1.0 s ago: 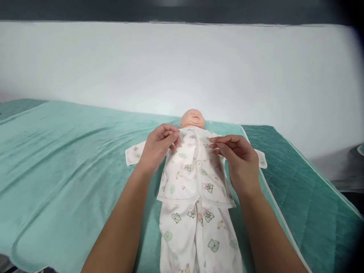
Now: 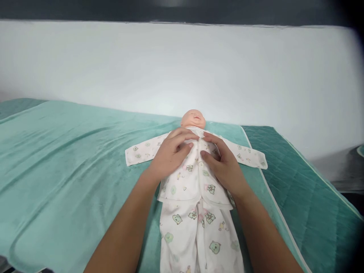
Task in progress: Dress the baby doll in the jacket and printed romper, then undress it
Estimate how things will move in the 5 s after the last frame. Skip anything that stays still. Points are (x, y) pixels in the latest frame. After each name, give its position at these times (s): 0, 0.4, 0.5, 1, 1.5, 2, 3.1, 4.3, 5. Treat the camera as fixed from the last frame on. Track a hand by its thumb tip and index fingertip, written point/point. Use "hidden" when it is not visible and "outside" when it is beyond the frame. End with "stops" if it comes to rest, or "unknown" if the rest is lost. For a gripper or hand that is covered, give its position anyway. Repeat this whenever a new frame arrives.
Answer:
left hand: (192, 143)/(201, 139) (195, 147)/(204, 145) (195, 146)/(203, 143) (200, 142)/(203, 130) (198, 143)/(201, 131) (198, 143)/(201, 132) (134, 163)/(138, 148) (124, 174)/(130, 160) outside
right hand: (204, 153)/(204, 139) (204, 152)/(203, 141) (204, 152)/(204, 143) (202, 152)/(202, 135) (199, 148)/(199, 136) (213, 143)/(207, 135) (236, 166)/(239, 154) (254, 185)/(258, 172) outside

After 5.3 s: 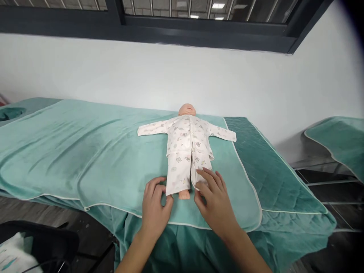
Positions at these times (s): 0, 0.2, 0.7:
right hand: (199, 191)/(194, 190) (195, 191)/(189, 184) (196, 194)/(191, 194)

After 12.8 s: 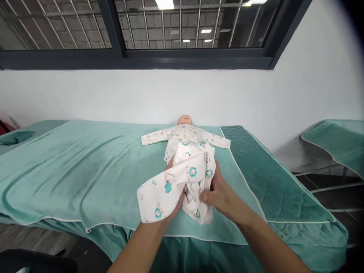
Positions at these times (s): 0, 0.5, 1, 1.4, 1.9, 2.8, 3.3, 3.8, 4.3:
white garment with teal flower print: (185, 180) (224, 179) (245, 178) (248, 169) stops
left hand: (176, 167)/(186, 156) (192, 165)/(195, 154) (173, 139)/(175, 138) (181, 122)/(184, 120) (182, 124)/(185, 123) (181, 130)/(184, 127) (182, 133)/(185, 130) stops

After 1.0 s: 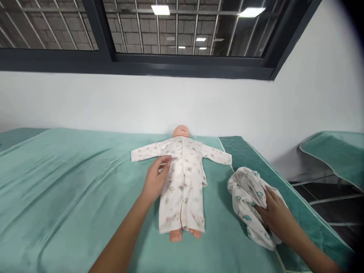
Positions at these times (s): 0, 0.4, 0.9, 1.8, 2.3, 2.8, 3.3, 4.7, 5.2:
white garment with teal flower print: (254, 205) (255, 192) stops
left hand: (170, 162)/(173, 159) (179, 138)/(182, 135) (180, 139)/(184, 137) (180, 147)/(183, 143) (181, 150)/(184, 146) (181, 151)/(184, 146) (180, 151)/(186, 147) (184, 157)/(184, 161) (183, 159)/(183, 159)
right hand: (257, 200)/(255, 183) (212, 154)/(212, 145) (187, 143)/(184, 139) (188, 149)/(186, 144) (189, 150)/(185, 148) (188, 151)/(184, 149) (188, 152)/(187, 146) (187, 157)/(186, 158) (187, 155)/(186, 158)

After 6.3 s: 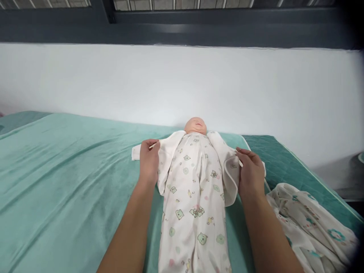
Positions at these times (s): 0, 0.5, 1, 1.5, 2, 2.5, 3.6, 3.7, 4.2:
white printed baby jacket: (225, 163) (223, 173) (240, 162) (229, 173) (163, 175) (164, 173) (167, 172) (165, 171) (230, 173)
left hand: (160, 142)/(158, 142) (161, 143)/(162, 146) (172, 147)/(179, 140) (158, 148)/(164, 139) (161, 147)/(162, 141) (156, 147)/(161, 139) (163, 148)/(165, 138) (163, 149)/(164, 138) (184, 142)/(190, 138)
right hand: (238, 152)/(240, 150) (220, 149)/(219, 149) (217, 146)/(211, 141) (224, 142)/(221, 143) (166, 147)/(164, 143) (170, 147)/(172, 144) (212, 136)/(208, 131) (220, 143)/(219, 137) (236, 148)/(228, 142)

